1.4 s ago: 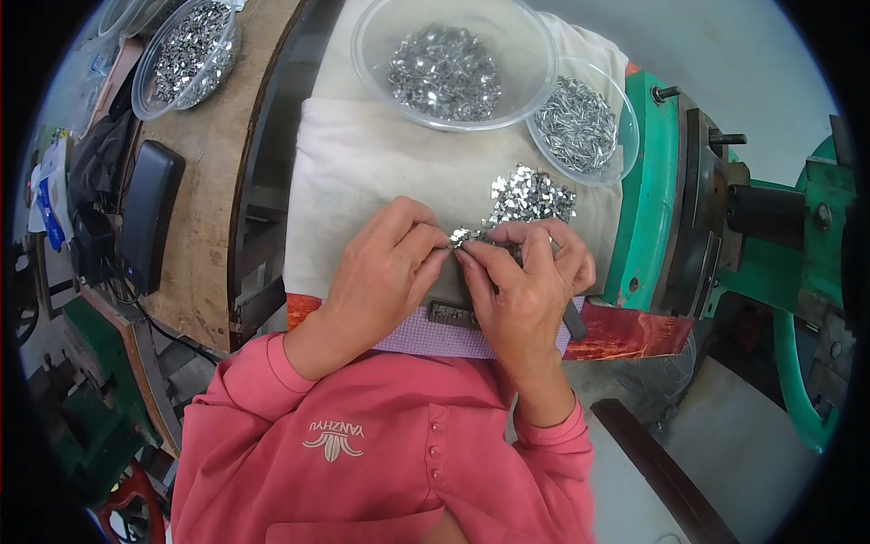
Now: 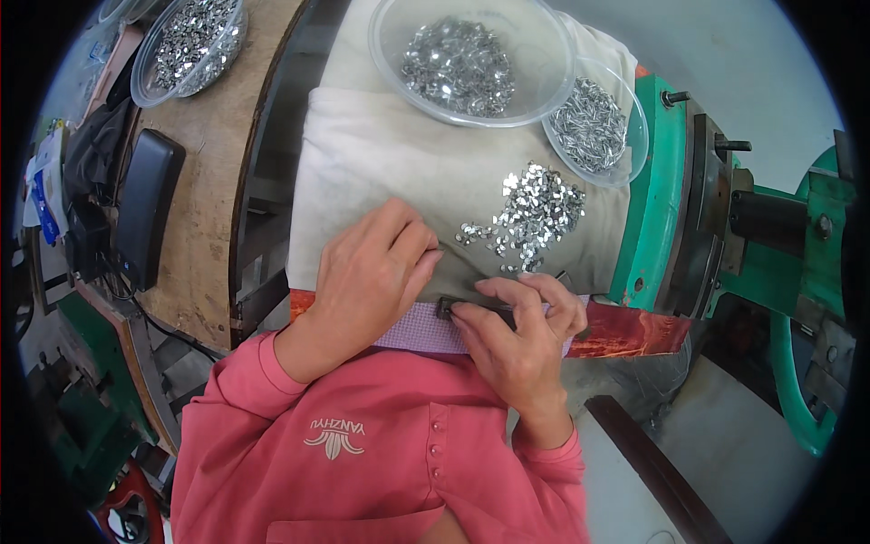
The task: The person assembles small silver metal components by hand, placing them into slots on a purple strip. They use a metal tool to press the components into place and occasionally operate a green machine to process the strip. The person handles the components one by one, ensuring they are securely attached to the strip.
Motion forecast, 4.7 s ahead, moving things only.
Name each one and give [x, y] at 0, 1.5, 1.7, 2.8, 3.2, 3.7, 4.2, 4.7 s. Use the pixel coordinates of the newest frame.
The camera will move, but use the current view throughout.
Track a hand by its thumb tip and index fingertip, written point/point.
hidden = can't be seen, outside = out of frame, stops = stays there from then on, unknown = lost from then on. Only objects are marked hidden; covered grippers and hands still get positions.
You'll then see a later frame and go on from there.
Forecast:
slotted dark metal jig bar: [473, 313] [491, 314] [486, 317] [496, 318] [483, 317] [461, 316] [472, 317] [472, 316]
left hand: [428, 257]/[421, 246] [479, 330]/[481, 316] [460, 329]/[463, 314] [476, 331]/[482, 314] [459, 331]/[466, 305] [412, 327]/[417, 302] [436, 324]/[440, 309] [442, 328]/[445, 312]
right hand: [464, 321]/[465, 314] [512, 320]/[517, 310] [512, 296]/[516, 285] [513, 330]/[520, 324] [502, 328]/[504, 323] [510, 280]/[512, 269] [509, 275]/[511, 263] [511, 280]/[516, 270]

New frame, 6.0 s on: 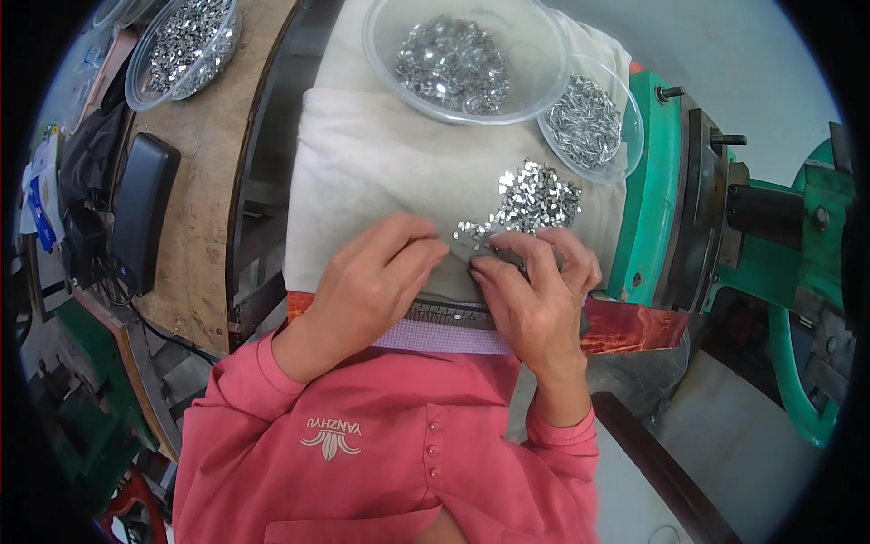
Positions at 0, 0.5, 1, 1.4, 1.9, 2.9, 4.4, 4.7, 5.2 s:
slotted dark metal jig bar: [449, 316] [449, 316] [449, 316] [479, 318] [476, 316] [484, 319] [451, 315] stops
left hand: [433, 264]/[434, 247] [452, 239]/[448, 230] [418, 294]/[414, 286] [457, 323]/[458, 316] [453, 326]/[453, 314] [460, 329]/[464, 321] [419, 330]/[418, 300] [414, 325]/[410, 305] [408, 325]/[409, 300]
right hand: [484, 274]/[486, 267] [492, 318]/[499, 316] [490, 261]/[494, 251] [494, 275]/[499, 267] [500, 310]/[504, 301] [500, 329]/[504, 328] [502, 335]/[501, 326] [501, 325]/[503, 320] [488, 332]/[501, 308]

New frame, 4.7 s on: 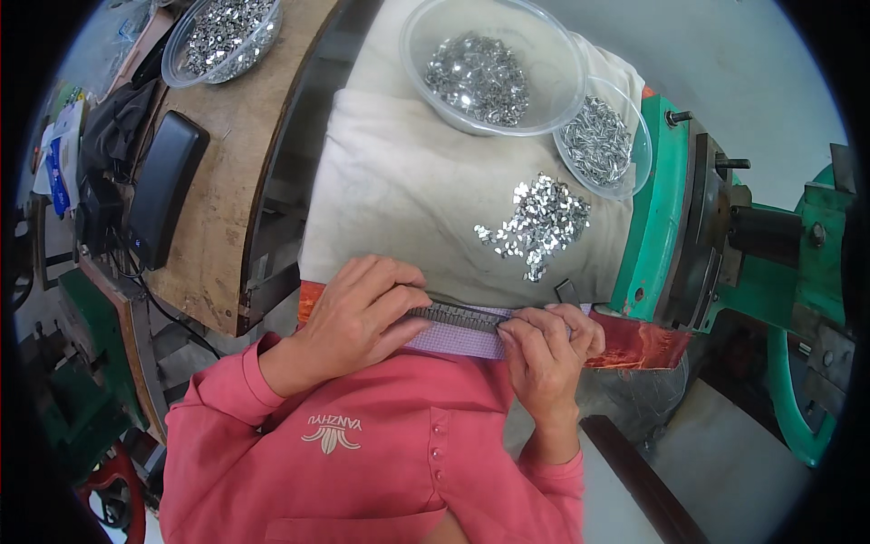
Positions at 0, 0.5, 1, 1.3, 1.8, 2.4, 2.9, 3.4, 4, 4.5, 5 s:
slotted dark metal jig bar: [454, 317] [455, 317] [462, 286] [466, 290] [466, 290] [466, 290] [466, 290] [466, 290] [466, 290] [466, 290] [449, 282]
left hand: [420, 326]/[419, 305] [415, 325]/[418, 300] [407, 290]/[415, 262] [411, 287]/[408, 244] [453, 311]/[453, 276] [564, 216]/[567, 195] [629, 158]/[631, 148] [626, 150]/[625, 149] [639, 145]/[639, 141] [577, 167]/[599, 146] [419, 297]/[431, 260]
right hand: [505, 333]/[507, 327] [492, 339]/[506, 316] [501, 311]/[513, 287] [590, 192]/[601, 172] [589, 124]/[600, 117] [617, 136]/[618, 136] [651, 149]/[645, 146] [648, 150]/[634, 143] [658, 141]/[639, 135] [633, 149]/[633, 151] [472, 247]/[479, 242]

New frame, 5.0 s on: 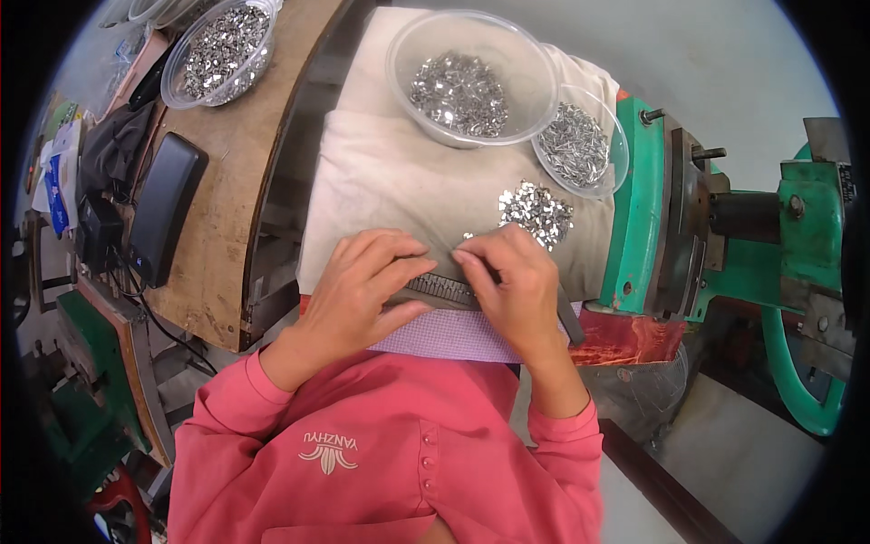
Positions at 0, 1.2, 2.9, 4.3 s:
slotted dark metal jig bar: [443, 288] [401, 290] [412, 291] [427, 295]
left hand: [416, 305]/[425, 269] [396, 306]/[395, 286] [395, 305]/[393, 287] unknown
right hand: [463, 254]/[470, 250] [414, 283]/[420, 274] [428, 295]/[439, 280] [456, 301]/[468, 285]

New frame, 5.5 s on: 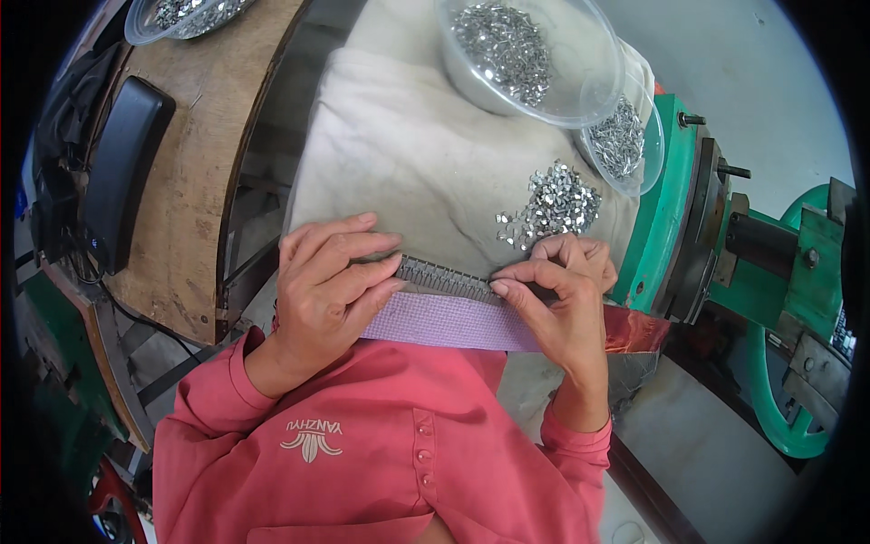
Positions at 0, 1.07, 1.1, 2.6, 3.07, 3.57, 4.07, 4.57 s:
right hand: [492, 293]/[503, 277] [453, 280]/[461, 264] [452, 280]/[459, 265] [513, 320]/[523, 312] [498, 321]/[509, 315] [491, 319]/[500, 310] [543, 325]/[555, 320] [559, 327]/[572, 320]

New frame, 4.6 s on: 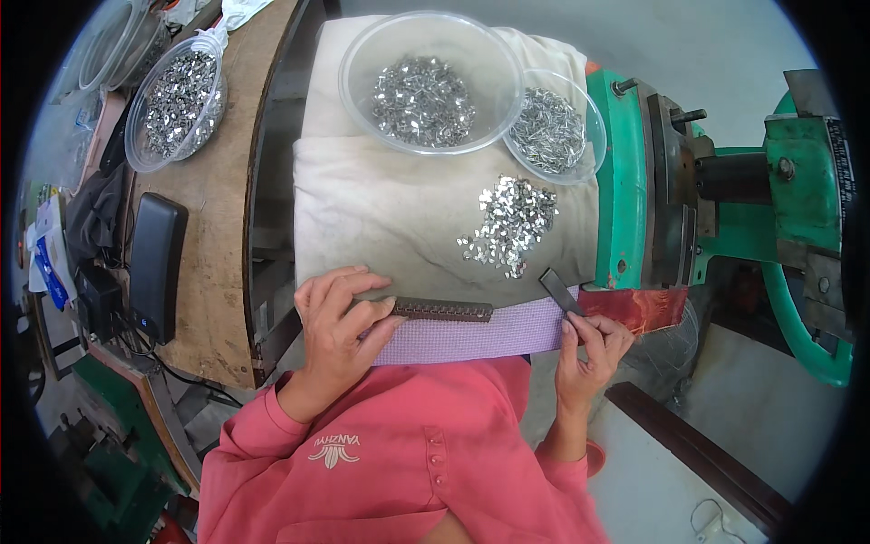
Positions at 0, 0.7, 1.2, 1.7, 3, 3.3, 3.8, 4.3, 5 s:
flat smooth metal bar: [561, 295] [563, 299] [564, 299] [562, 298] [564, 299] [561, 294] [456, 307] [432, 306] [448, 304]
left hand: [391, 325]/[383, 312] [395, 325]/[385, 313] [398, 323]/[386, 313] [401, 327]/[389, 317] [398, 322]/[389, 308] [394, 318]/[385, 303] [376, 296]/[366, 300] [400, 306]/[382, 305] [396, 324]/[389, 303]
right hand: [562, 324]/[572, 314] [564, 321]/[579, 305] [568, 320]/[583, 302] [570, 326]/[583, 312] [565, 326]/[584, 300] [566, 319]/[580, 297] [490, 318]/[496, 295] [471, 320]/[470, 296] [487, 327]/[496, 305]

